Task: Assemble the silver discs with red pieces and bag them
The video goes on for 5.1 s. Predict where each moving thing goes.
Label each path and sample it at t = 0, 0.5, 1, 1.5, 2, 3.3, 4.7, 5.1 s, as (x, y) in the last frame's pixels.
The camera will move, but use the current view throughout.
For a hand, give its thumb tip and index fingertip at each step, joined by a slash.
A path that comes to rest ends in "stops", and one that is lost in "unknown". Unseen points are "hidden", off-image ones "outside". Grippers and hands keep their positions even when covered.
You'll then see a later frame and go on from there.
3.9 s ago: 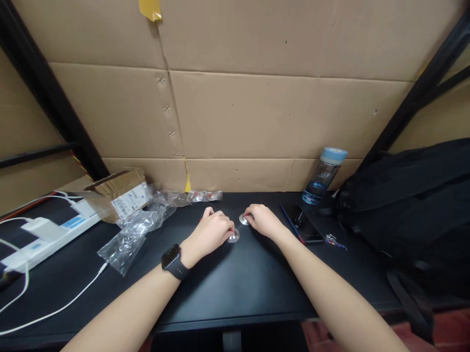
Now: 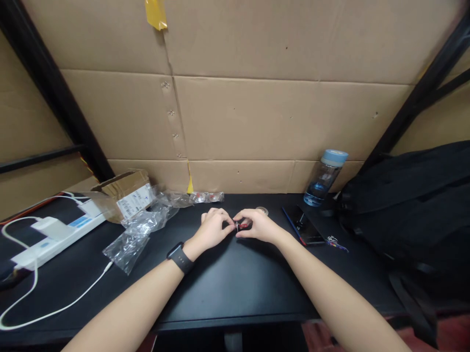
silver disc with red piece: (236, 227) (235, 225) (237, 224) (238, 221) (261, 199) (252, 229) (240, 220) (241, 216)
silver disc with red piece: (237, 227) (236, 225) (237, 224) (239, 221) (262, 199) (253, 229) (240, 220) (241, 216)
small clear plastic bag: (180, 200) (180, 200) (178, 200) (178, 199) (249, 227) (244, 222) (240, 221) (241, 216)
left hand: (234, 226)/(234, 229) (233, 226)/(233, 229) (201, 213)/(195, 213) (191, 198)/(189, 188) (245, 233)/(254, 225) (244, 247)/(255, 239) (233, 225)/(233, 225) (231, 220)/(231, 223)
right hand: (237, 238)/(234, 223) (236, 236)/(234, 223) (238, 233)/(235, 219) (241, 231)/(237, 217) (256, 204)/(259, 197) (258, 234)/(253, 230) (245, 223)/(246, 221) (251, 219)/(253, 220)

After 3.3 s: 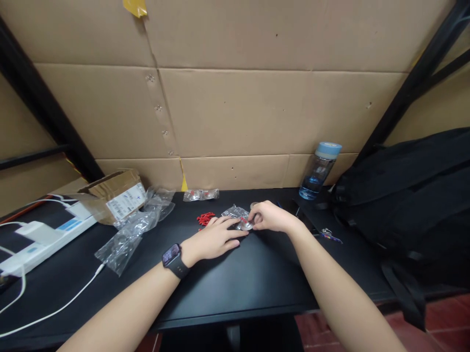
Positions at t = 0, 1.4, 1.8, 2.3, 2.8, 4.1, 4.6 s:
silver disc with red piece: (247, 224) (234, 216) (235, 211) (234, 215) (233, 217) hidden hidden
silver disc with red piece: (248, 224) (235, 216) (235, 211) (235, 215) (234, 217) hidden hidden
small clear plastic bag: (237, 217) (233, 217) (235, 211) (234, 215) (233, 217) (227, 197) (227, 192)
left hand: (238, 243)/(250, 234) (228, 221)/(228, 220) (225, 216)/(225, 219) (223, 215)/(230, 212) (230, 225)/(232, 216) (203, 215)/(206, 213) (208, 229)/(209, 230)
right hand: (253, 229)/(248, 224) (240, 218)/(241, 216) (246, 214)/(247, 215) (245, 215)/(236, 209) (240, 221)/(232, 215) (232, 197)/(230, 197) (244, 197)/(240, 195)

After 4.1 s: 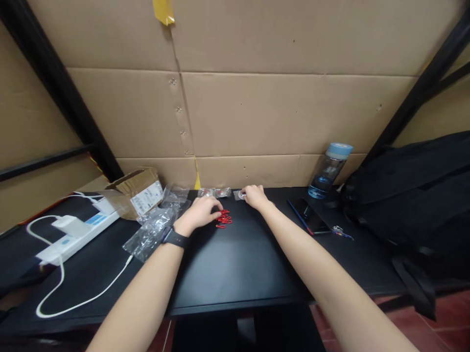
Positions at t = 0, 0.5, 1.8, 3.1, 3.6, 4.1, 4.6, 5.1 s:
silver disc: hidden (268, 207) (253, 204) (246, 206) (247, 205) (246, 205) (244, 207) (244, 208)
left hand: (219, 212)/(222, 210) (224, 225)/(225, 225) (239, 209)/(243, 205) (242, 209)/(242, 209) (245, 208)/(243, 205) (244, 207)/(245, 210) (240, 212)/(243, 213) (240, 212)/(242, 215)
right hand: (244, 195)/(242, 195) (257, 195)/(253, 194) (254, 213)/(249, 201) (245, 217)/(242, 201) (248, 216)/(244, 199) (246, 215)/(244, 200) (244, 215)/(241, 202) (243, 219)/(240, 202)

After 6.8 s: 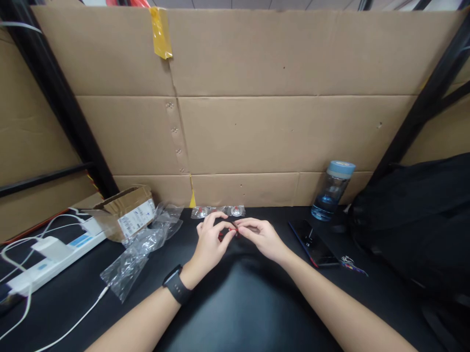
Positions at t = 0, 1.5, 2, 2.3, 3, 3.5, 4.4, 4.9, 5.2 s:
silver disc: (236, 230) (243, 244) stops
silver disc: hidden hidden (265, 229) (266, 228) (267, 227) (255, 223) (236, 234) (237, 231) (236, 229)
small red piece: (236, 229) (246, 240) (246, 240) (246, 240) (246, 240) (246, 240) hidden hidden hidden
small red piece: hidden hidden hidden (223, 244) (225, 247) (228, 231) (230, 233) stops
left hand: (232, 231)/(234, 231) (227, 251)/(227, 246) (220, 248)/(224, 243) (219, 244)/(223, 247) (224, 244)/(223, 248) (228, 231)/(228, 233) (233, 234)/(236, 235) stops
right hand: (241, 229)/(236, 230) (249, 238)/(250, 232) (269, 233)/(262, 228) (270, 234)/(263, 228) (271, 236)/(262, 223) (255, 232)/(249, 220) (237, 248)/(234, 227) (235, 246)/(237, 221) (234, 243)/(239, 230)

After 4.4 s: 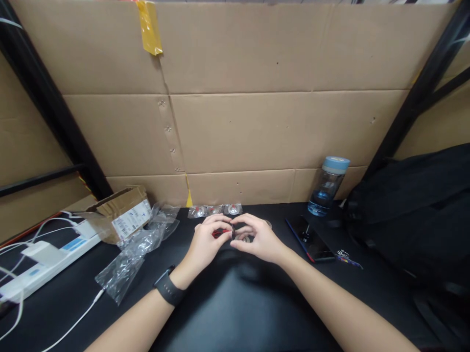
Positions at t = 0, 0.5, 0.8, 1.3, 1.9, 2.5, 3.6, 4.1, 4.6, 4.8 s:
silver disc: (240, 243) (240, 243) (240, 243) (240, 243) (240, 243) (240, 243) (242, 241) (240, 229) (238, 225) (237, 225)
small red piece: hidden hidden hidden hidden hidden hidden (245, 238) (244, 228) stops
small red piece: (226, 231) (229, 230) (229, 229) (231, 231) (231, 233) (236, 236) (227, 237) (228, 236) (224, 226) (227, 228)
left hand: (229, 232)/(232, 233) (228, 229)/(231, 231) (227, 229)/(231, 231) (229, 227)/(231, 229) (232, 236)/(237, 225) (237, 240)/(238, 237) (228, 235)/(232, 239) (229, 233)/(231, 238) (225, 226)/(227, 227) (227, 228)/(230, 229)
right hand: (233, 246)/(230, 225) (231, 244)/(233, 219) (230, 241)/(236, 228) (234, 230)/(233, 233) (240, 234)/(238, 236) (239, 235)/(239, 238) (247, 239)/(246, 242) (248, 227)/(246, 230) (245, 223)/(244, 228) (243, 223)/(243, 228)

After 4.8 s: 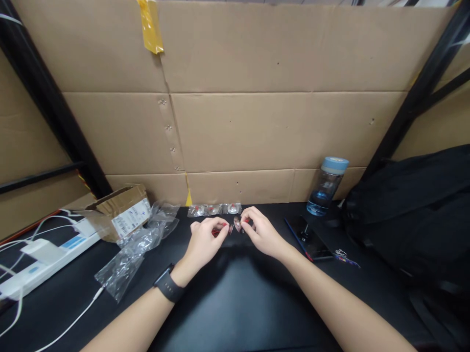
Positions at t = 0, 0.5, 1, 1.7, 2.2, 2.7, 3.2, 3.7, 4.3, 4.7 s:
silver disc: (237, 224) (236, 226) (236, 228) (238, 227) (238, 225) (239, 223) (258, 205) (260, 205) (255, 212) (252, 214)
silver disc: (231, 228) (234, 227) (234, 228) (237, 227) (237, 225) (238, 223) (257, 205) (259, 205) (254, 212) (251, 214)
small red piece: (242, 224) (239, 226) (241, 227) (243, 228) (243, 227) (244, 225) (263, 208) (265, 208) (261, 213) (259, 215)
small red piece: (227, 227) (229, 227) (230, 228) (230, 228) (231, 227) (232, 226) (251, 209) (254, 210) (250, 218) (248, 221)
small clear plastic bag: hidden hidden (168, 211) (168, 211) (172, 211) (176, 206) (233, 212) (257, 243) (250, 242) (244, 245)
left hand: (227, 227)/(230, 228) (230, 228)/(231, 230) (230, 228)/(231, 228) (204, 216)/(203, 210) (178, 226)/(186, 219) (170, 207)/(180, 198) (219, 224)/(229, 226) (246, 262)/(257, 260) (237, 253)/(244, 250) (241, 260)/(239, 262)
right hand: (243, 222)/(243, 227) (241, 225)/(240, 229) (237, 227)/(235, 216) (236, 232)/(233, 219) (237, 232)/(234, 220) (238, 231)/(236, 219) (256, 211)/(254, 200) (259, 211)/(257, 200) (253, 219)/(251, 207) (252, 221)/(249, 209)

